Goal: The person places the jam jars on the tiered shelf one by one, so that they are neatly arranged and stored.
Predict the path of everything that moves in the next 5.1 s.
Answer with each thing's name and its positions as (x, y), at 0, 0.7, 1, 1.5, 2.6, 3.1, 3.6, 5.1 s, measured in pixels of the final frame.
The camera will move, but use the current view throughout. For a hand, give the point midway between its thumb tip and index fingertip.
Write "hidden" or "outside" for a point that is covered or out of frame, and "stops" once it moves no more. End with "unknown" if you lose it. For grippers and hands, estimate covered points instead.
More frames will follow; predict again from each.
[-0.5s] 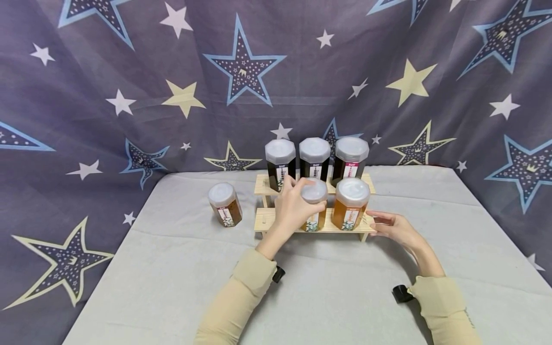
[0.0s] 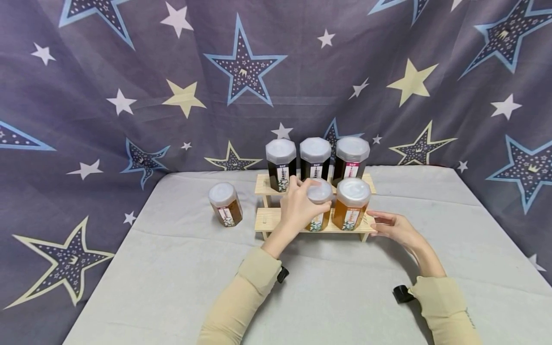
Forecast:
left hand: (319, 194) (319, 193) (319, 194) (317, 194) (270, 200) (252, 200) (238, 202) (224, 192)

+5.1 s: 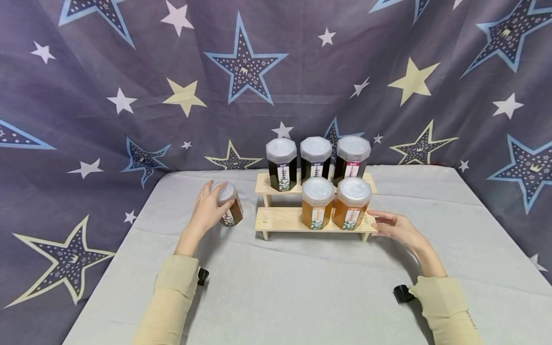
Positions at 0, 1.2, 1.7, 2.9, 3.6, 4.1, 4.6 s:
amber jam jar with grey lid: (227, 204) (227, 205) (227, 206) (233, 206) (244, 203) (257, 202) (269, 202)
left hand: (224, 191) (225, 193) (225, 194) (230, 192) (241, 189) (256, 187) (268, 188)

